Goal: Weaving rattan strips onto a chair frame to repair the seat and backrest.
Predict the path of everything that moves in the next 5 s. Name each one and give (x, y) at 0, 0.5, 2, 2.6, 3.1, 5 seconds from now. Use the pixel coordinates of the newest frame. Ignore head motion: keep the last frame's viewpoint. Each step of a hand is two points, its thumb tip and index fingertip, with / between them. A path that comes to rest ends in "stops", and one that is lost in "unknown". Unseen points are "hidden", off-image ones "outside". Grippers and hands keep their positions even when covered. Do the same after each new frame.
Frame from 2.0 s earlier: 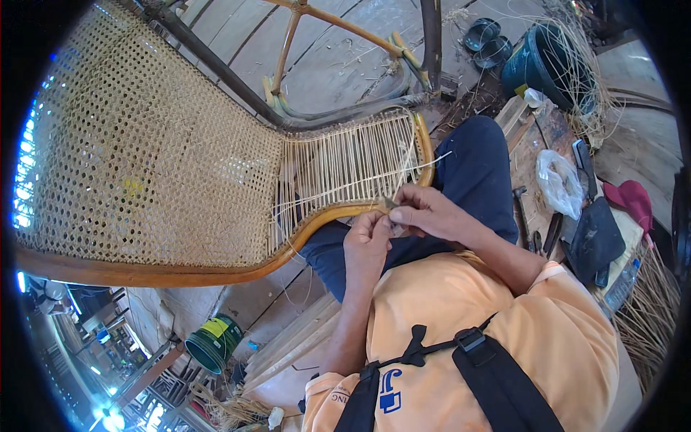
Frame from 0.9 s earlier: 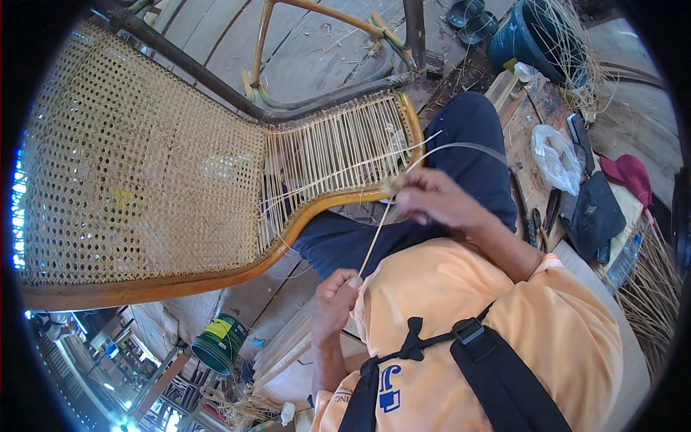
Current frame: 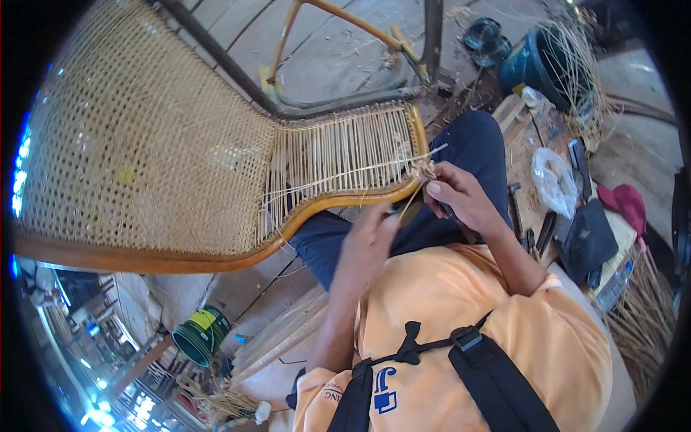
long thin rattan strip: (410, 202) (359, 204) (394, 163) (398, 205) (418, 193) (315, 219)
small metal shaving blade: (429, 181) hidden (372, 216) (432, 164) (430, 183) hidden
left hand: (389, 225)/(383, 212) (338, 228)/(343, 226) (373, 227)/(379, 231) (326, 303)/(326, 296) (399, 219)/(398, 218) (337, 238)/(346, 240)
right hand: (433, 186)/(426, 184) (503, 123)/(497, 117) (385, 221)/(383, 221) (429, 165)/(428, 169) (430, 186)/(424, 183) (427, 79)/(421, 85)

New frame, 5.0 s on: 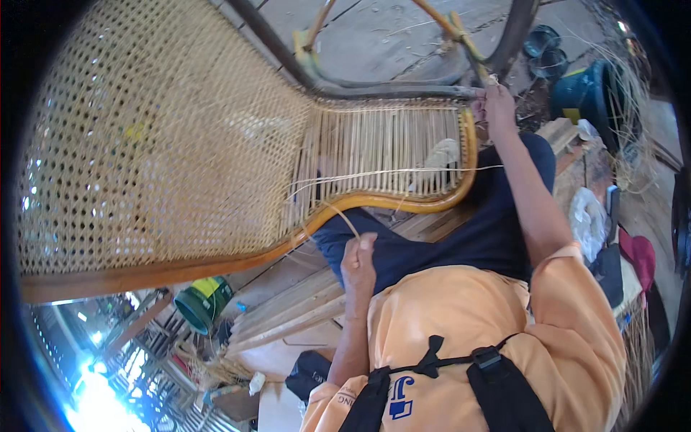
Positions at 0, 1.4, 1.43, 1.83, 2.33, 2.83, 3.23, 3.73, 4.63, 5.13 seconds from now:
long thin rattan strip: (343, 217) hidden hidden (505, 149) (527, 174) (523, 174) (538, 174) (531, 178) (568, 217) (518, 206)
left hand: (366, 242)/(374, 244) (506, 154)/(505, 147) (506, 159)/(505, 149) (452, 138)/(453, 129) (424, 128)/(420, 127) (417, 137)/(417, 132) (414, 110)/(406, 109) (363, 86)/(360, 85) (494, 248)/(501, 234) (502, 270)/(502, 268)
right hand: (487, 84)/(479, 89) (476, 148)/(467, 132) (470, 149)/(461, 134) (471, 141)/(466, 135) (444, 145)/(445, 142) (440, 150)/(441, 151) (465, 124)/(463, 123) (458, 120)/(457, 122) (583, 193)/(585, 180) (528, 257)/(533, 247)

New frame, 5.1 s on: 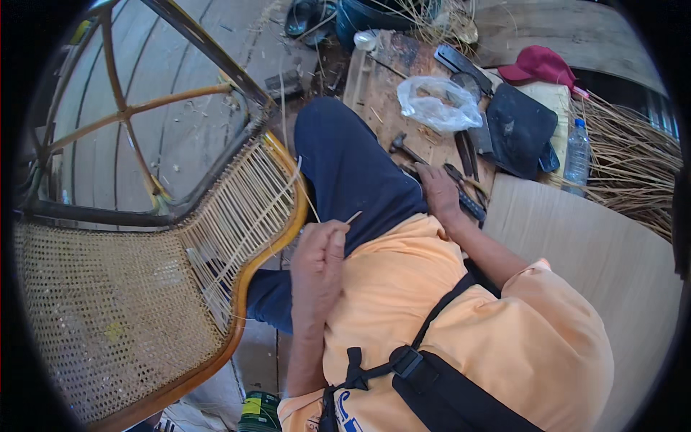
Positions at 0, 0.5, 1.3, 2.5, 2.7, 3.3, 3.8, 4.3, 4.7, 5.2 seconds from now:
long thin rattan strip: (300, 181) (325, 211) (314, 200) (290, 213) (291, 215) (301, 224) (287, 236) (184, 280) (179, 313) (199, 244)
small metal shaving blade: (413, 174) (429, 155) (328, 218) (307, 254) (306, 269) (316, 230) (411, 149) hidden hidden hidden
left hand: (341, 239)/(344, 236) (323, 231)/(325, 234) (313, 228)/(316, 226) (315, 275)/(321, 275) (311, 273)/(316, 270) (322, 288)/(326, 286) (285, 261)/(282, 259) (172, 286)/(163, 282) (143, 331)/(135, 330) (195, 297)/(202, 297)
right hand: (423, 184)/(420, 172) (422, 167)/(419, 148) (336, 236)/(322, 213) (319, 276)/(312, 255) (321, 283)/(316, 267) (325, 248)/(319, 241) (415, 156)/(416, 149) (215, 283)/(205, 279) (212, 276)/(207, 274) (185, 197)/(185, 193)

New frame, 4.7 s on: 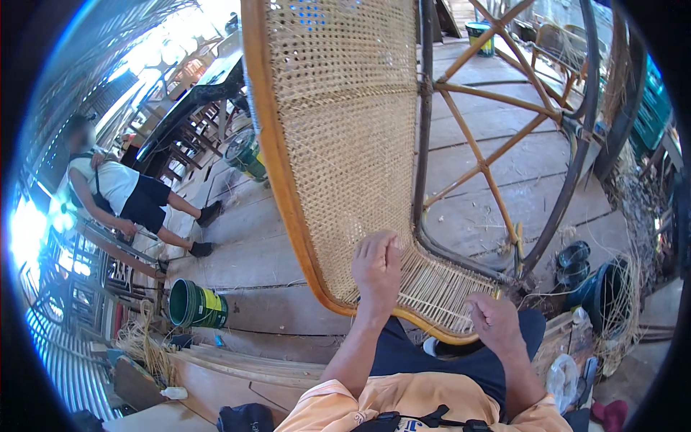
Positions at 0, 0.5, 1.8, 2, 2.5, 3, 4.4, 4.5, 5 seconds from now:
long thin rattan strip: (437, 284) (485, 292) (490, 310) (529, 336) stops
left hand: (407, 249)/(407, 241) (461, 298)/(450, 300) (480, 305)/(475, 307) (474, 298)/(471, 301) (477, 295)/(473, 294) (476, 309)/(471, 311) (470, 307)/(465, 310) stops
right hand: (470, 306)/(470, 302) (500, 271)/(503, 272) (497, 316)/(497, 316) (484, 312)/(486, 312) (494, 305)/(491, 311) (490, 313)/(494, 314) (496, 315)/(493, 316) stops

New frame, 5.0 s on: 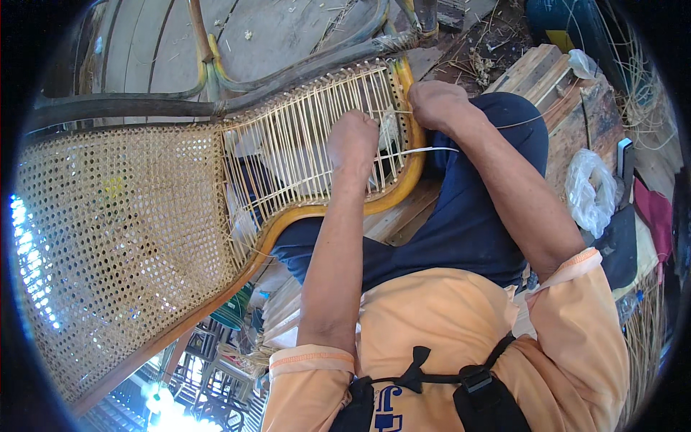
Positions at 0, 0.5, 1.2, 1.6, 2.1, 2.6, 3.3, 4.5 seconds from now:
long thin rattan strip: (510, 125) (507, 115) (504, 115) (500, 113) (506, 110) (504, 112) stops
left hand: (367, 122)/(366, 128) (359, 124)/(360, 130) (351, 126)/(353, 130) (347, 127)/(349, 134) (347, 127)/(346, 132) (339, 129)/(337, 134) (332, 124)/(333, 119) (335, 133)/(332, 136)

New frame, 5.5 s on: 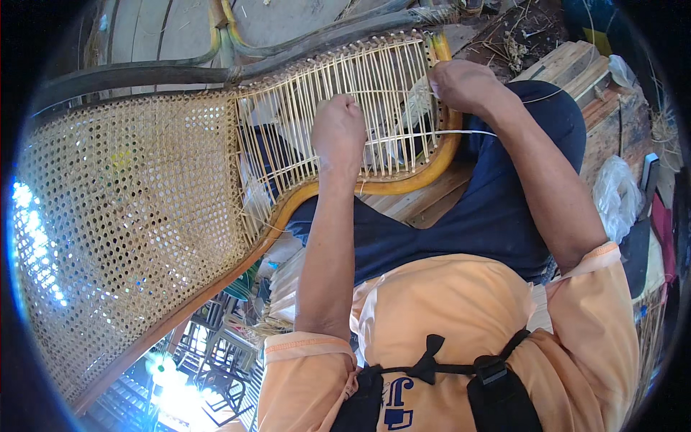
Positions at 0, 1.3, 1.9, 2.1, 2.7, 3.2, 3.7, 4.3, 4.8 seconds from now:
left hand: (354, 106)/(356, 106) (349, 104)/(349, 107) (340, 106)/(343, 111) (338, 106)/(337, 113) (330, 110)/(330, 108) (329, 114)/(327, 101) (332, 116)/(336, 100) (336, 115)/(340, 100) (334, 111)/(332, 108)

